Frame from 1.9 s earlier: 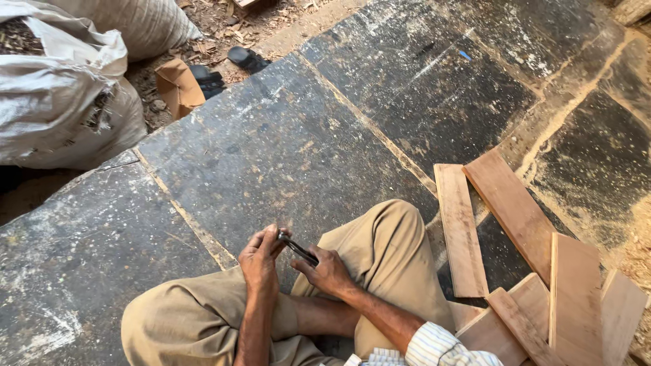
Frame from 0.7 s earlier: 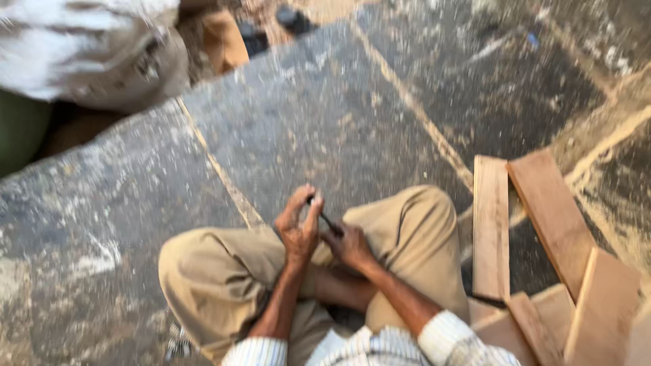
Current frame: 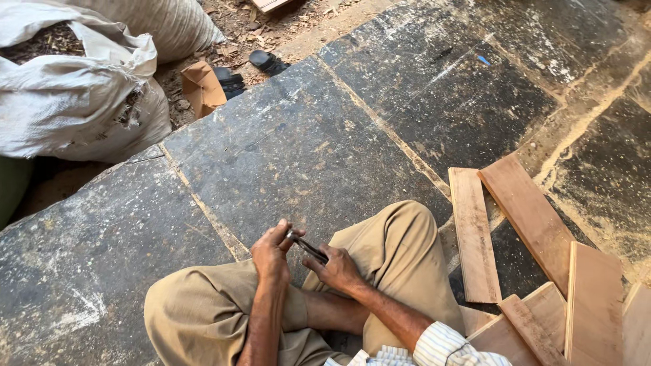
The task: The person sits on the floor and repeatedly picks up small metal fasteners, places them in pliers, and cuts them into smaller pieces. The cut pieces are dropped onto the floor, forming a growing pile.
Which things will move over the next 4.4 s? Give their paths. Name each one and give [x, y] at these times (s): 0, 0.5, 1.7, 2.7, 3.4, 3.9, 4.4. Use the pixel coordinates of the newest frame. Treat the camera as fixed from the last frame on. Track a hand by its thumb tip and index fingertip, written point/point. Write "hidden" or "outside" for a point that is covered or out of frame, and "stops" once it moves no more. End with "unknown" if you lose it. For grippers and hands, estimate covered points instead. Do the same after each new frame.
left hand: [282, 224]/[287, 226] [299, 231]/[292, 217] [282, 224]/[289, 226] [288, 222]/[288, 214] [296, 222]/[296, 216] [276, 221]/[284, 223] [281, 222]/[289, 220]

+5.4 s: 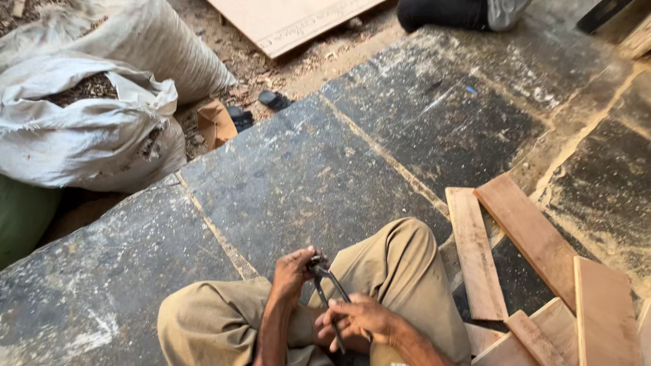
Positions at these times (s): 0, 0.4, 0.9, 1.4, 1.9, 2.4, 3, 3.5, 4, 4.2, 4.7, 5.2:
black metal pincer pliers: [329, 289] [340, 289] [347, 231] [365, 218] [346, 234] [334, 262] [325, 262] [320, 266] [324, 265] [317, 254] [297, 255] [302, 255]
small corrugated metal fastener: [313, 260] [303, 245] [231, 333] outside hidden hidden hidden hidden hidden hidden hidden hidden
small corrugated metal fastener: hidden hidden hidden hidden hidden hidden [276, 268] [273, 272] [290, 260] [285, 239] [276, 235] [280, 234]
left hand: [310, 248]/[320, 256] [295, 240]/[301, 241] outside outside outside/[173, 357] [257, 269]/[258, 255] [273, 274]/[260, 242] [273, 275]/[263, 242] [279, 271]/[269, 240] [289, 258]/[279, 232] [287, 241]/[278, 230] [282, 237]/[270, 228]
right hand: [333, 300]/[328, 321] [349, 298]/[333, 305] [362, 262]/[344, 253] [363, 232]/[361, 237] [346, 252]/[344, 261] [358, 273]/[339, 260] [340, 275]/[323, 254] [338, 275]/[317, 258] [332, 272]/[335, 261] [318, 268]/[330, 257] [286, 271]/[297, 267] [293, 270]/[297, 264]

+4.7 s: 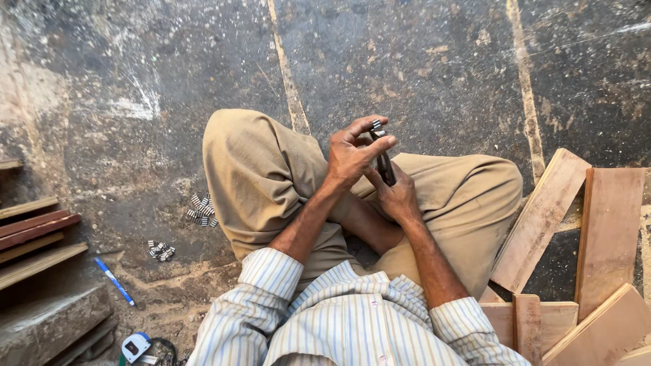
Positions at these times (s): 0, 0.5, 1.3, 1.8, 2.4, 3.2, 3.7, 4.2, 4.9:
black metal pincer pliers: [384, 160] [386, 162] [375, 157] [371, 157] [369, 159] [375, 156] [374, 165] stops
small corrugated metal fastener: [376, 126] [382, 129] [371, 132] [361, 132] [361, 134] [373, 126] [367, 145] [360, 145] [364, 136]
left hand: [389, 142]/[383, 123] [391, 136]/[384, 119] [365, 120]/[373, 121] [355, 119]/[362, 125] [355, 119]/[362, 125] [385, 136]/[379, 120] [367, 127]/[374, 127] [353, 131]/[365, 132] [377, 142]/[375, 127]
right hand: [366, 170]/[374, 170] [371, 172]/[375, 167] [360, 165]/[375, 171] [356, 168]/[372, 167] [355, 168]/[370, 173] [360, 174]/[360, 180] [365, 171]/[378, 173] [360, 173]/[376, 175] [360, 177]/[371, 183]

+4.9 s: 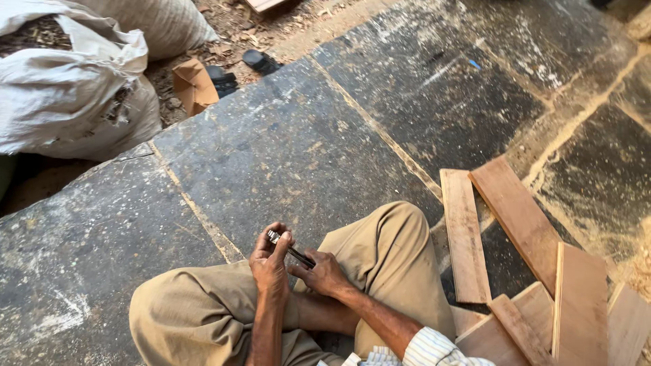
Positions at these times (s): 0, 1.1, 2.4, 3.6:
left hand: [284, 236]/[278, 224] [261, 233]/[267, 234] [272, 233]/[271, 223] [283, 231]/[278, 222]

